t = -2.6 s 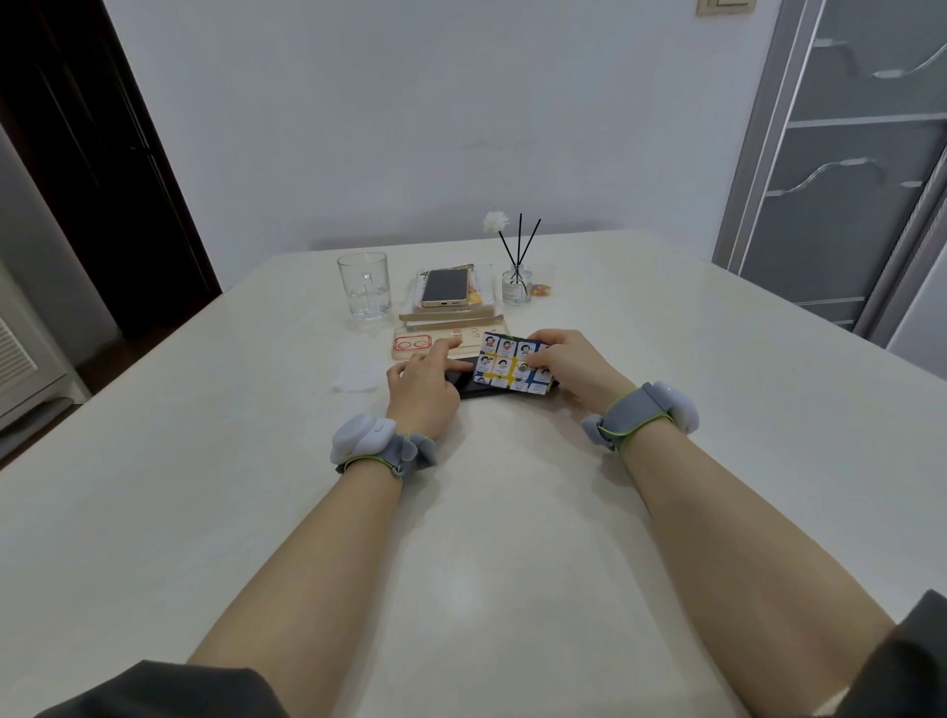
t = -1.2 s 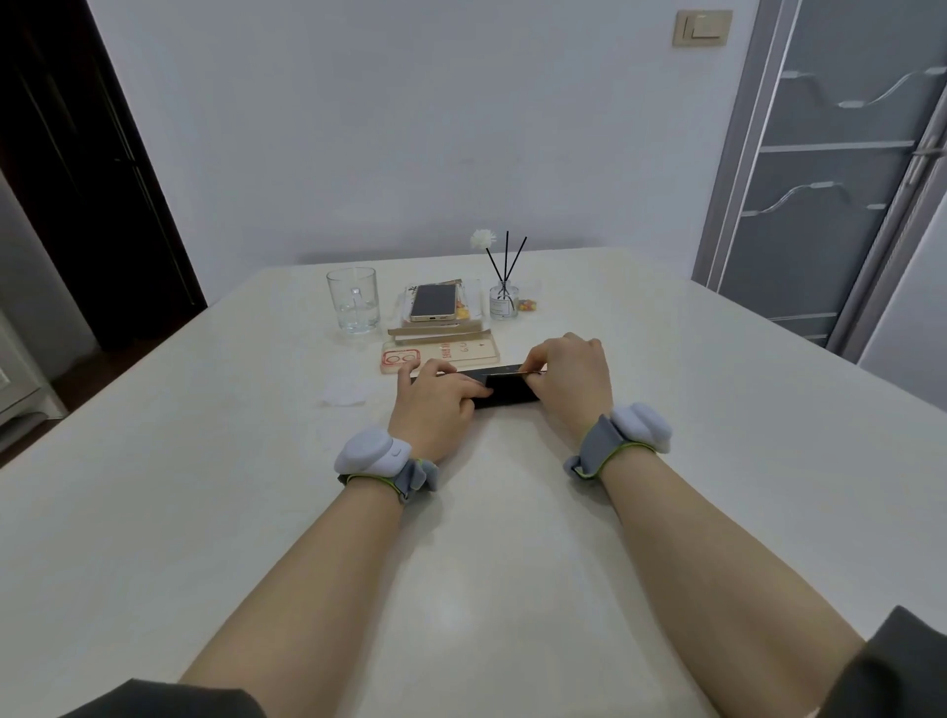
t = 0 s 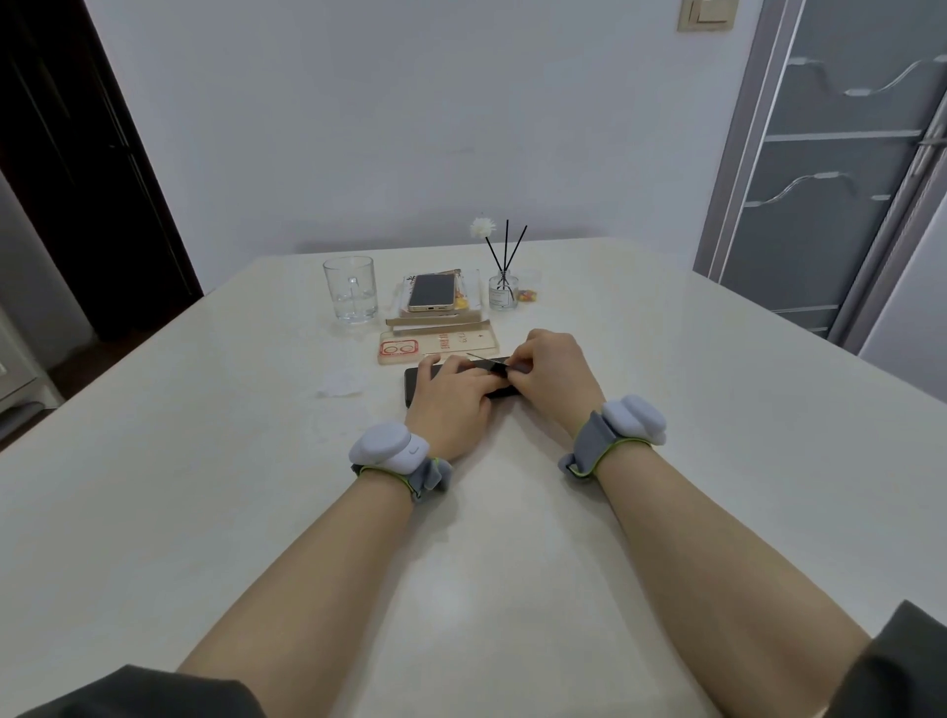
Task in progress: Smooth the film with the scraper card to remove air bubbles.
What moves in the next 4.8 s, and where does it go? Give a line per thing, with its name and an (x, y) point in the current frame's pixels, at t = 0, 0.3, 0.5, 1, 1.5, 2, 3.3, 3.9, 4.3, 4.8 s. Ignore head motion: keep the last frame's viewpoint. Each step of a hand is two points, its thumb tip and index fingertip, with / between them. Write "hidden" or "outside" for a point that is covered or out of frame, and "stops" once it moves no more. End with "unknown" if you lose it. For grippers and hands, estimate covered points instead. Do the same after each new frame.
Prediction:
scraper card printed with small portraits: (497, 363) (497, 363) (503, 362) (514, 357) (543, 347) (547, 354) (535, 340) (557, 342) (562, 332) (536, 327)
left hand: (483, 387)/(513, 377) (484, 388)/(514, 378) (483, 387)/(513, 375) (483, 387)/(514, 371) (503, 380)/(523, 369) (507, 375)/(527, 370) (498, 376)/(517, 363) (522, 383)/(507, 366) (517, 373)/(508, 365) (495, 355)/(503, 356)
right hand: (516, 366)/(507, 367) (515, 362)/(508, 365) (526, 360)/(520, 365) (540, 359)/(533, 359) (561, 343)/(542, 339) (566, 348)/(540, 350) (553, 335)/(536, 334) (564, 328)/(559, 323) (570, 339)/(577, 322) (557, 338)/(556, 314)

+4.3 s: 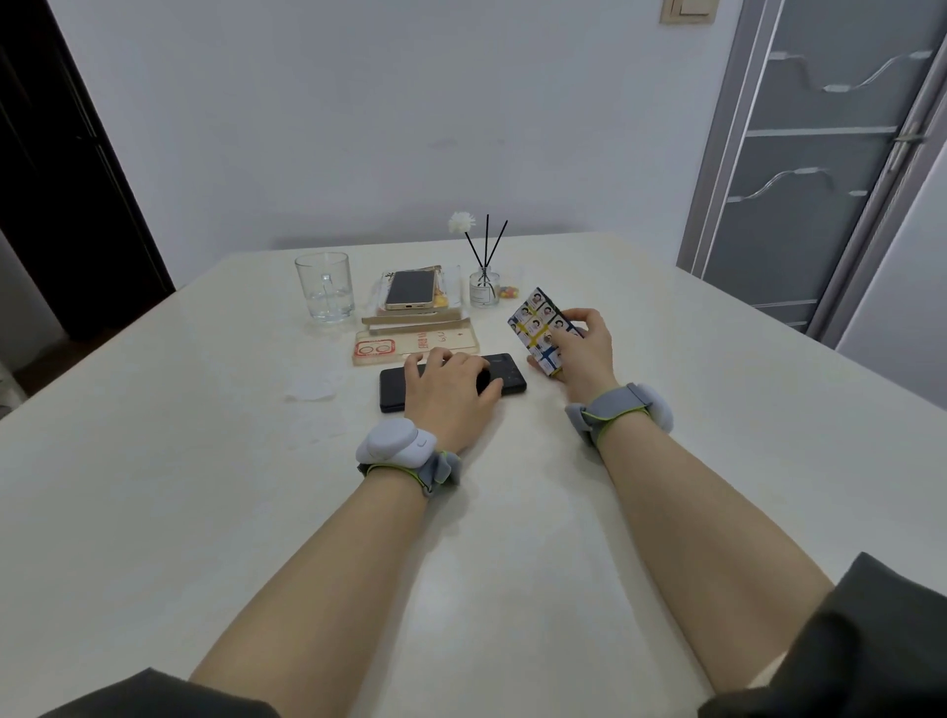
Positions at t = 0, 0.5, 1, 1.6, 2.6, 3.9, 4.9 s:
scraper card printed with small portraits: (543, 330) (517, 325) (516, 329) (514, 335) (510, 333) (480, 374) (497, 378)
left hand: (496, 374)/(487, 365) (473, 355)/(482, 355) (472, 357)/(485, 356) (471, 357)/(485, 358) (469, 358)/(485, 355) (464, 350)/(458, 325) (476, 350)/(481, 340)
right hand: (551, 338)/(558, 320) (538, 336)/(537, 312) (543, 339)/(537, 310) (550, 338)/(533, 308) (544, 334)/(528, 308) (539, 363)/(516, 361) (529, 369)/(508, 367)

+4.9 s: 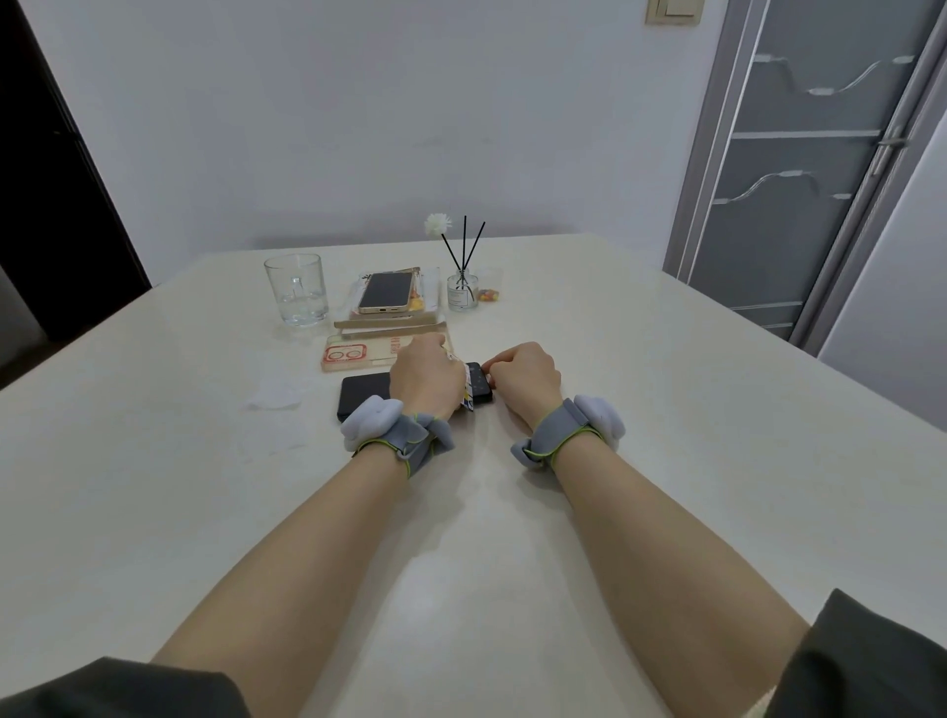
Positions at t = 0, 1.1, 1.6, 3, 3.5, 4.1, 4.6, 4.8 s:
scraper card printed with small portraits: (468, 385) (451, 383) (458, 383) (442, 380) (454, 382) (455, 383) (465, 381) (470, 379)
left hand: (446, 356)/(452, 345) (427, 357)/(443, 358) (436, 361)/(447, 355) (429, 356)/(422, 335) (438, 357)/(432, 334) (435, 356)/(432, 334) (451, 360)/(446, 342) (458, 356)/(452, 338)

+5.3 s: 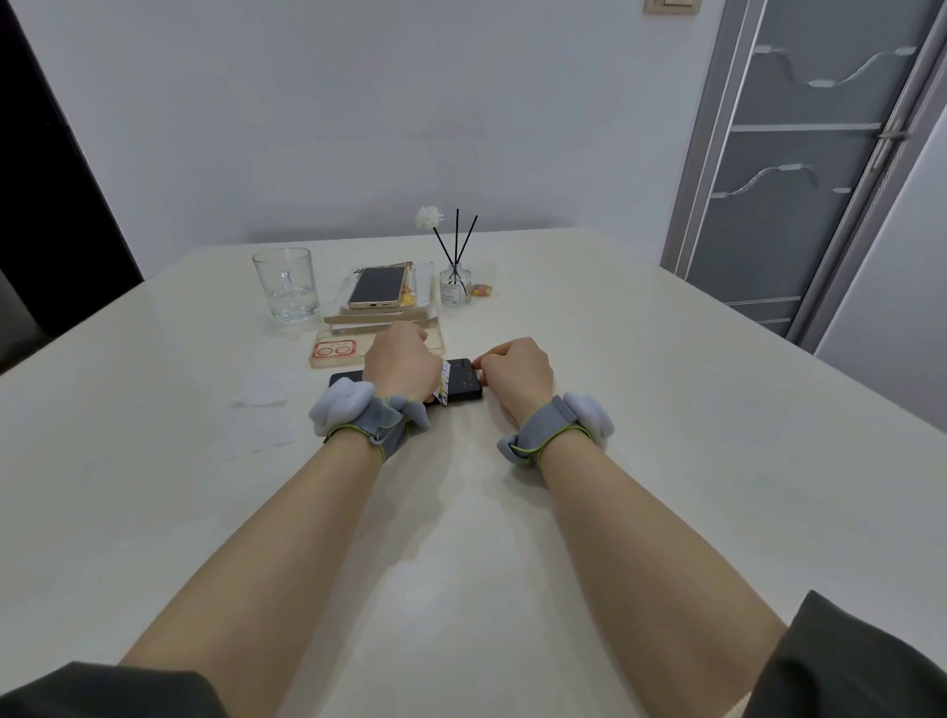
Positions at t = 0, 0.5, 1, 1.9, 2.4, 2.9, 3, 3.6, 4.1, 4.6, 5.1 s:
scraper card printed with small portraits: (444, 379) (459, 377) (445, 380) (448, 378) (445, 371) (437, 362) stops
left hand: (423, 351)/(420, 330) (444, 352)/(439, 331) (428, 353)/(426, 331) (434, 351)/(429, 328) (433, 349)/(425, 320) (431, 342)/(425, 309) (436, 344)/(430, 311) stops

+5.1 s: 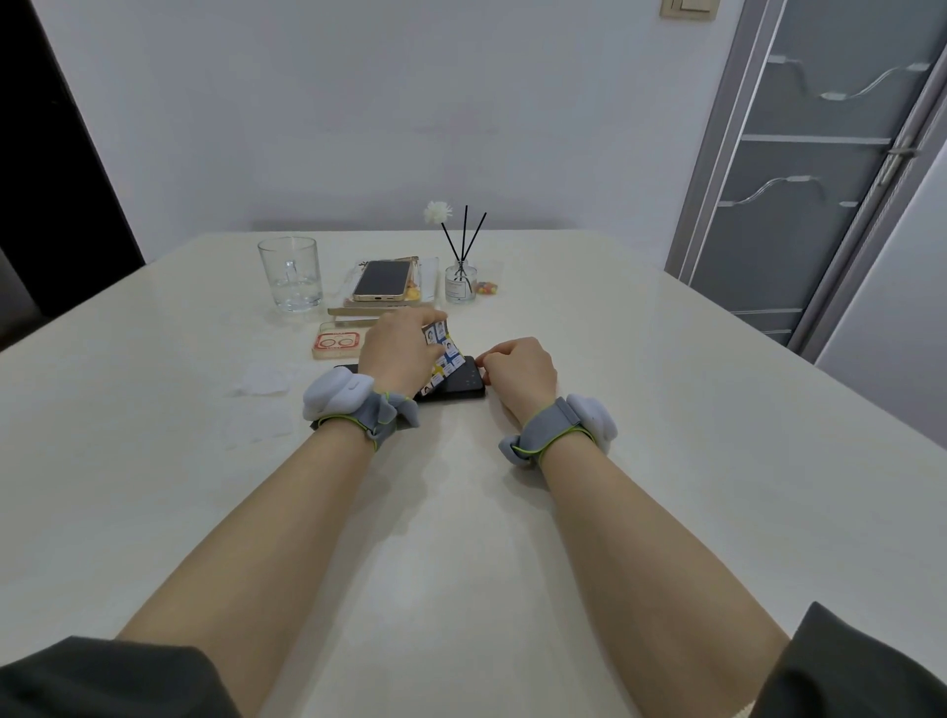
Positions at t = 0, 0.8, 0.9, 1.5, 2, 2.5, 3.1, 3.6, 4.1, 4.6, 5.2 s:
scraper card printed with small portraits: (444, 358) (438, 356) (444, 361) (450, 367) (449, 362) (458, 382) (449, 381) (455, 381) (466, 383) (448, 381) (459, 384)
left hand: (437, 340)/(441, 307) (434, 338)/(437, 306) (441, 340)/(444, 309) (450, 354)/(433, 322) (450, 351)/(431, 335) (443, 365)/(437, 361) (441, 369)/(438, 363) (442, 364)/(439, 354) (453, 365)/(450, 357) (434, 364)/(433, 353) (449, 369)/(439, 351)

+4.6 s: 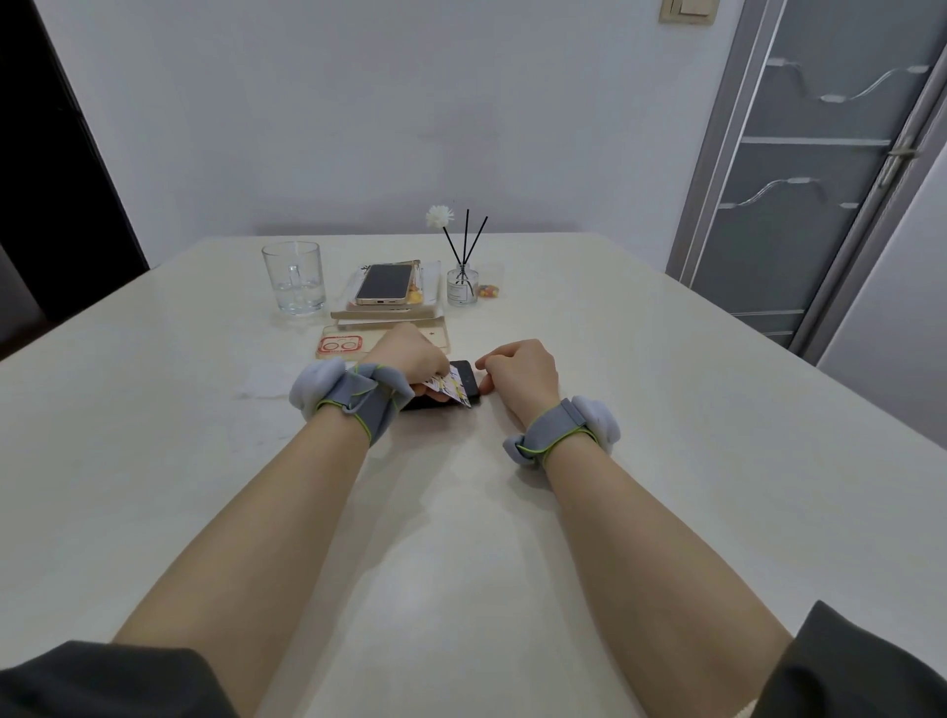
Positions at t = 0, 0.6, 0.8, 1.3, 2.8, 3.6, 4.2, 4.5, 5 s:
scraper card printed with small portraits: (450, 383) (461, 386) (452, 382) (447, 392) (459, 390) (426, 390) (432, 390) (431, 385) (449, 383)
left hand: (436, 367)/(435, 356) (451, 372)/(441, 354) (443, 366)/(438, 356) (445, 378)/(441, 371) (459, 374)/(458, 369) (444, 383)/(443, 358) (449, 381)/(447, 356) (436, 369)/(429, 346) (439, 368)/(438, 360)

